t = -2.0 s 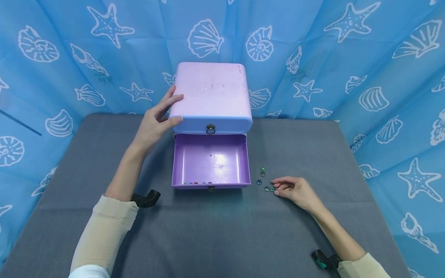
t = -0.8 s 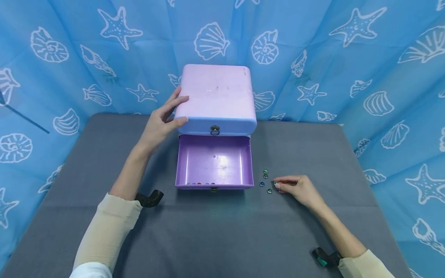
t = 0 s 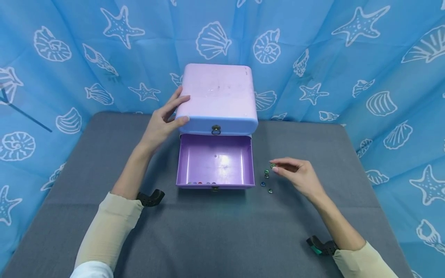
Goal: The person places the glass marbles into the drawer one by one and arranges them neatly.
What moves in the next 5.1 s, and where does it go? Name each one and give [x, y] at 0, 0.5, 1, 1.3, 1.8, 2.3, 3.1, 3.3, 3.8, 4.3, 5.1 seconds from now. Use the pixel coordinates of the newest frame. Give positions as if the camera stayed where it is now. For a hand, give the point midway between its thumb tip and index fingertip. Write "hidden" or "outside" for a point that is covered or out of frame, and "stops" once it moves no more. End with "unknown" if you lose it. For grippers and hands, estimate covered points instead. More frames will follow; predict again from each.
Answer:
green glass marble: [273, 165] [257, 159] [240, 151] [231, 149] [218, 148] [210, 151] [208, 154] [198, 182] stops
right hand: [277, 166] [261, 158] [244, 152] [235, 150] [222, 149] [214, 152] [213, 155] [213, 155] [215, 152] [233, 148] [262, 155]

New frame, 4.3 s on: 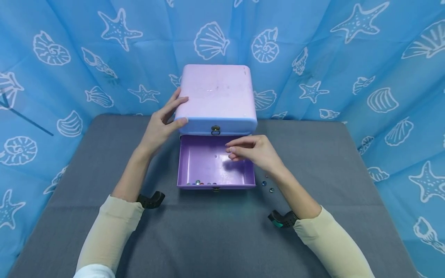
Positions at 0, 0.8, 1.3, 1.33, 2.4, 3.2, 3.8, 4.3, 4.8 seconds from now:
pale green glass marble: [271, 190] [271, 190] [271, 190] [271, 190] [271, 190] [272, 189] [272, 186] [271, 183] [270, 177]
right hand: [233, 148] [262, 155] [272, 167] [273, 168] [280, 186] [275, 190] [276, 187] [275, 184] [274, 178]

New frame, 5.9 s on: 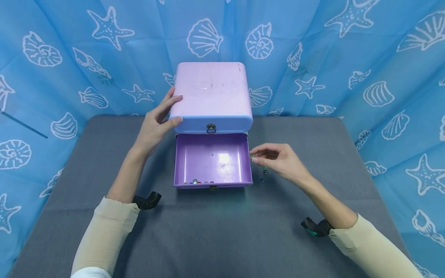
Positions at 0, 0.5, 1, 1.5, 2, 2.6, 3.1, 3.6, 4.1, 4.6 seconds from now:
pale green glass marble: [252, 156] [233, 152] [214, 151] [206, 150] [204, 154] [203, 155] [193, 180] stops
right hand: [257, 157] [238, 154] [219, 152] [210, 151] [208, 154] [208, 154] [208, 155] [210, 152] [222, 149] [238, 149]

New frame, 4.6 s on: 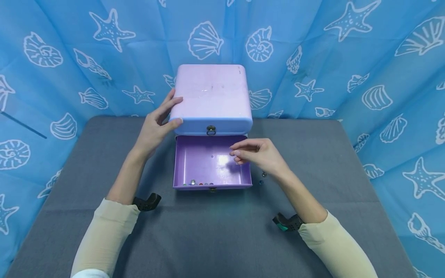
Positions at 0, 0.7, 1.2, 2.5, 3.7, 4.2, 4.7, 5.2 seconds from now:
bright green glass marble: [264, 170] [264, 170] [264, 170] [265, 169] [263, 163] [262, 159] [262, 156] [262, 154]
right hand: [237, 151] [264, 155] [271, 158] [269, 169] [269, 163] [267, 158] [266, 156] [265, 154]

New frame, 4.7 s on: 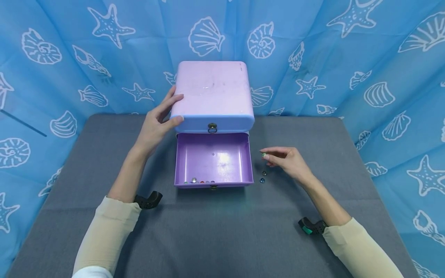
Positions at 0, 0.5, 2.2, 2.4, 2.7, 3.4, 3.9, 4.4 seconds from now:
bright green glass marble: [264, 154] [264, 152] [228, 150] [224, 150] [218, 151] [206, 154] [205, 159] [203, 163]
right hand: [267, 154] [267, 152] [232, 150] [228, 149] [223, 151] [211, 156] [208, 160] [208, 163]

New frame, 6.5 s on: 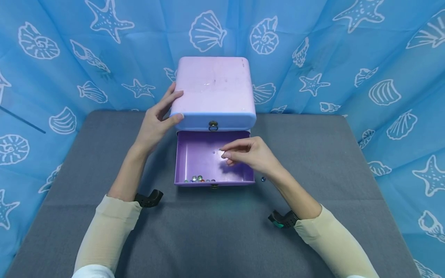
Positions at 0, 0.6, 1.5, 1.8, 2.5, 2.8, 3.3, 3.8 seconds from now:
right hand: [228, 153] [253, 153] [270, 162] [272, 164] [272, 170] [269, 172] [268, 170] [271, 166]

